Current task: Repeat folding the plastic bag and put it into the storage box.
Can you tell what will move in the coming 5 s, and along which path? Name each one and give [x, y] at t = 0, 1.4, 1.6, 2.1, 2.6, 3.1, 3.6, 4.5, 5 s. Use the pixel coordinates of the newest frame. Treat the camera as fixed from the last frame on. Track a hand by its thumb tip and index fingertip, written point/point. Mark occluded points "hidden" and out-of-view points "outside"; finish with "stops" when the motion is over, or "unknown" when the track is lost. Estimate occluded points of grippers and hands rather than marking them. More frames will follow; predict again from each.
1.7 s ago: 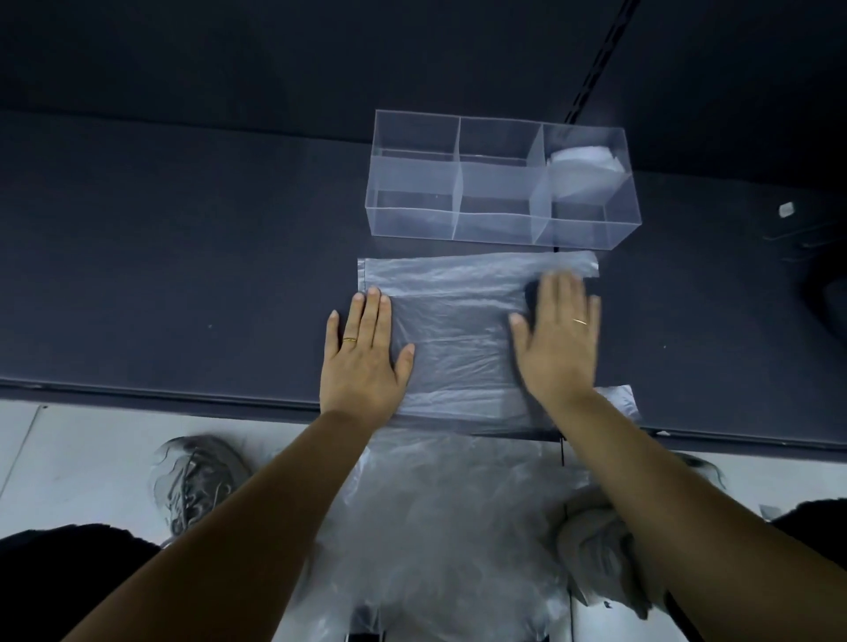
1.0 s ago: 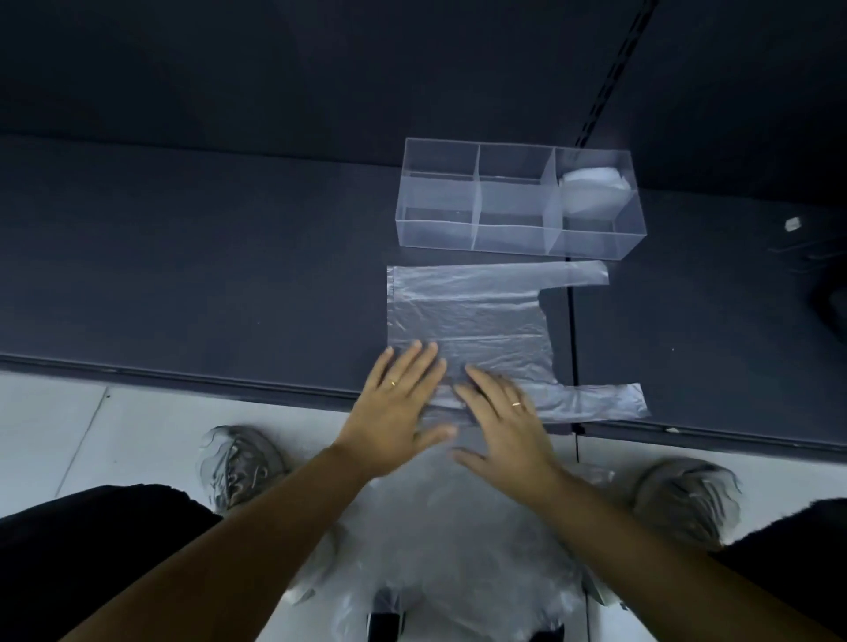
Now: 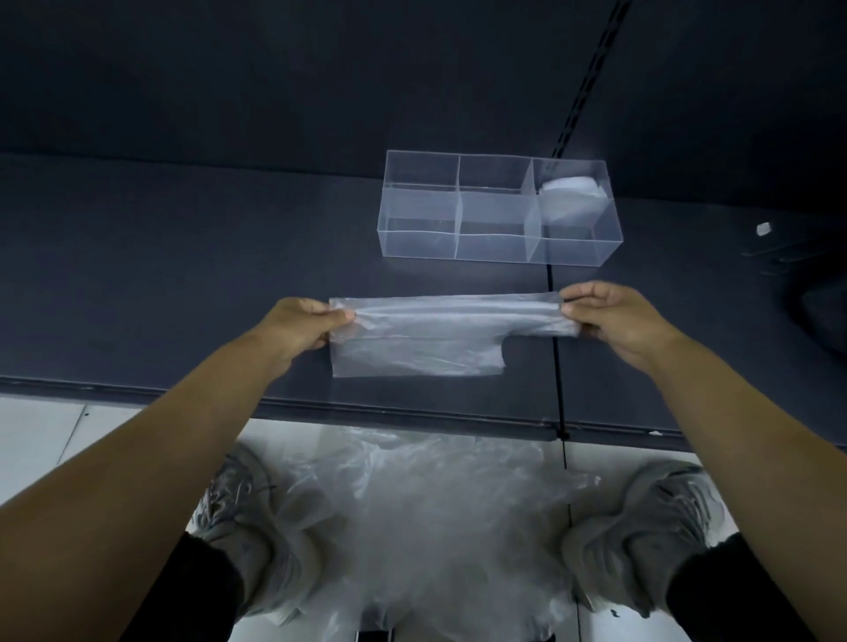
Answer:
translucent white plastic bag: [437, 334] [434, 331] [432, 330] [449, 340] [455, 348] [457, 343] [467, 344] [481, 368] [459, 353]
left hand: [354, 313]/[350, 318] [409, 358]/[372, 298] [431, 377]/[417, 319] [406, 405]/[430, 374] [392, 355]/[394, 359] [387, 348]/[391, 326] [469, 389]/[445, 339] [517, 445]/[497, 361] [491, 341]/[510, 340]
right hand: [559, 312]/[558, 301] [514, 332]/[533, 295] [492, 375]/[496, 364] [498, 376]/[511, 340] [509, 351]/[507, 354] [505, 325]/[507, 338] [564, 326]/[572, 301] [587, 403]/[581, 389] [525, 361]/[511, 327]

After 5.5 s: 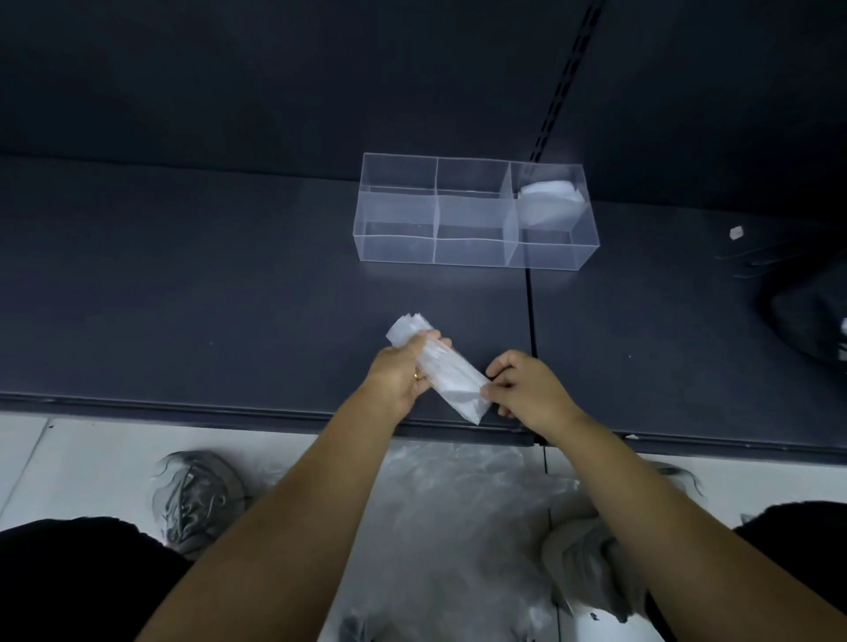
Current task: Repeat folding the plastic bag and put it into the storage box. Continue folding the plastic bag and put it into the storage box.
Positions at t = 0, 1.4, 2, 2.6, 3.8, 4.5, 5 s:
translucent white plastic bag: [445, 369] [447, 354] [448, 348] [451, 360] [547, 190] [536, 199] [536, 199]
left hand: [434, 335]/[443, 336] [435, 349]/[434, 377] [450, 367]/[451, 335] [436, 360]/[436, 334] [494, 270]/[478, 233] [457, 310]/[439, 277] [382, 421]/[357, 370]
right hand: [486, 390]/[491, 380] [465, 374]/[463, 358] [463, 361]/[467, 357] [468, 361]/[470, 362] [561, 189]/[567, 191] [574, 201]/[614, 204] [432, 533]/[442, 469]

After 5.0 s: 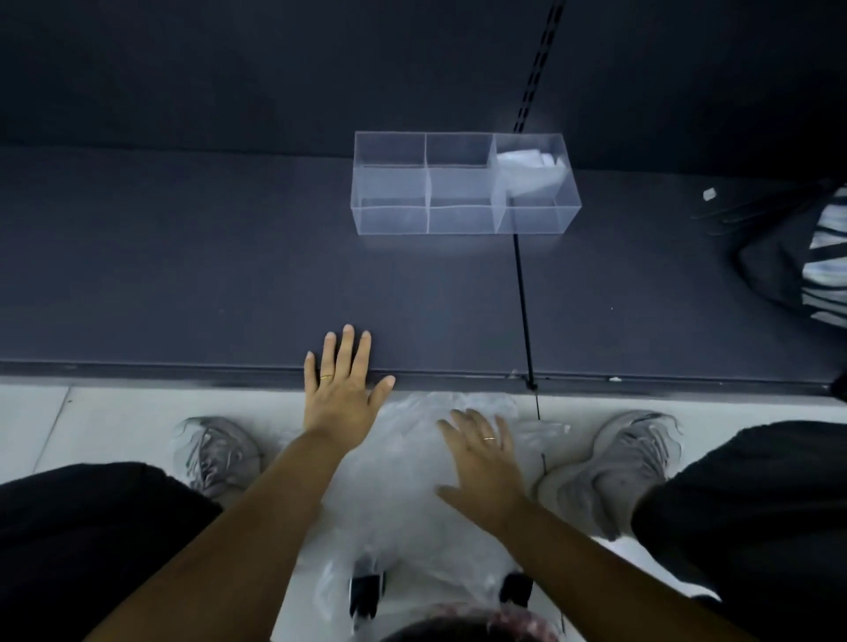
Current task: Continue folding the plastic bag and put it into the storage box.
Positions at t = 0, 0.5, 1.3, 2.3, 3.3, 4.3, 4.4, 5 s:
translucent white plastic bag: hidden [488, 348] [452, 364] [506, 349] [499, 340] [497, 391] [500, 414] [457, 404]
left hand: [384, 375]/[359, 329] [369, 310]/[387, 325] [411, 302]/[410, 342] [434, 295]/[467, 307] [365, 274]/[369, 283] [331, 268]/[320, 286] [407, 254]/[378, 210] [343, 240]/[356, 261]
right hand: [436, 477]/[442, 420] [493, 326]/[486, 334] [463, 401]/[465, 310] [584, 306]/[598, 336] [632, 264]/[588, 273] [600, 255]/[601, 286] [552, 279]/[564, 308] [571, 358]/[577, 374]

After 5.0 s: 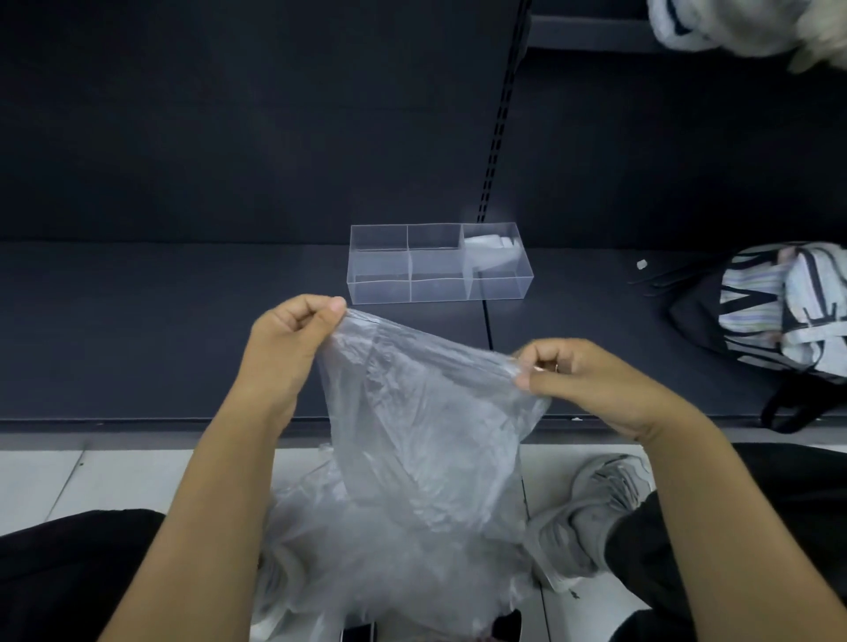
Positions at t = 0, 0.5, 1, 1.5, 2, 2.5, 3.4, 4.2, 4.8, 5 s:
translucent white plastic bag: [426, 417] [435, 401] [437, 417] [407, 412] [400, 395] [403, 371] [408, 369] [418, 368] [428, 366] [419, 367]
left hand: [342, 300]/[351, 314] [325, 307]/[335, 324] [453, 316]/[446, 307] [355, 305]/[353, 307] [339, 326]/[341, 335] [329, 323]/[323, 318] [368, 413]/[340, 380] [372, 414]/[345, 379] [388, 365]/[372, 323] [388, 352]/[372, 322]
right hand: [509, 379]/[514, 391] [512, 319]/[484, 354] [459, 346]/[462, 357] [515, 340]/[513, 347] [508, 339]/[508, 333] [529, 326]/[532, 346] [569, 381]/[561, 397] [554, 393]/[552, 400] [365, 350]/[370, 323] [409, 340]/[427, 314]

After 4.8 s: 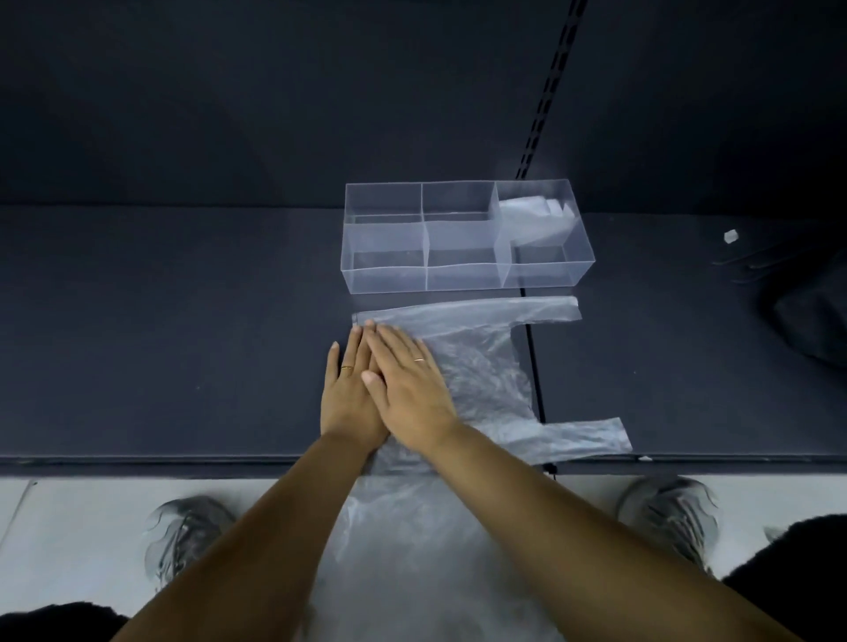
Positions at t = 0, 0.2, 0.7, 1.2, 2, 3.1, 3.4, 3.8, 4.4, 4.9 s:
translucent white plastic bag: [450, 384] [438, 383] [442, 387] [447, 389] [408, 397] [411, 369] [405, 369] [408, 371] [407, 366] [426, 388]
left hand: [397, 377]/[376, 324] [398, 364]/[376, 321] [399, 398]/[388, 364] [414, 460]/[382, 393] [326, 419]/[324, 420] [378, 377]/[363, 331] [379, 386]/[357, 336] [373, 394]/[345, 340] [411, 415]/[400, 370] [401, 435]/[407, 431]
right hand: [366, 367]/[373, 326] [424, 347]/[447, 307] [457, 377]/[477, 335] [574, 408]/[604, 373] [541, 428]/[539, 443] [536, 339]/[544, 350] [397, 367]/[395, 331] [457, 367]/[472, 324] [477, 391]/[475, 402] [452, 425]/[443, 390]

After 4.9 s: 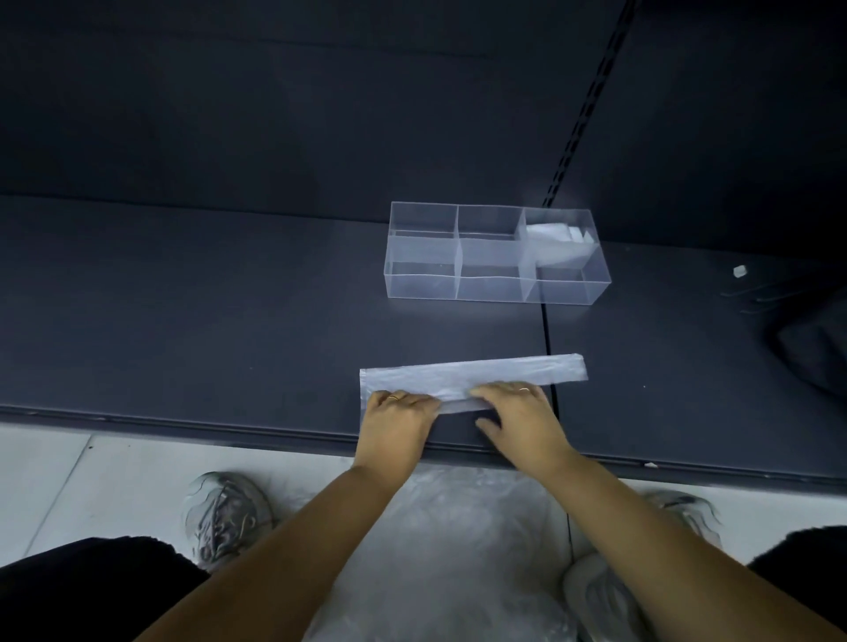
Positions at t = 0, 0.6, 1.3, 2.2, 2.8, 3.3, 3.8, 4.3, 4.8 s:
translucent white plastic bag: [453, 384] [448, 380] [469, 379] [479, 399] [454, 379] [456, 389] [451, 386] [447, 391] [448, 392]
left hand: [427, 424]/[433, 421] [361, 377]/[367, 368] [473, 420]/[444, 368] [556, 466]/[527, 394] [471, 368]/[492, 369] [412, 334]/[420, 333] [481, 419]/[489, 437] [497, 439]/[482, 405] [463, 444]/[469, 415]
right hand: [474, 418]/[467, 387] [499, 369]/[500, 379] [570, 362]/[570, 353] [573, 446]/[573, 442] [495, 410]/[489, 400] [491, 422]/[496, 414] [488, 419]/[493, 413] [487, 420]/[492, 415] [489, 404]/[495, 392]

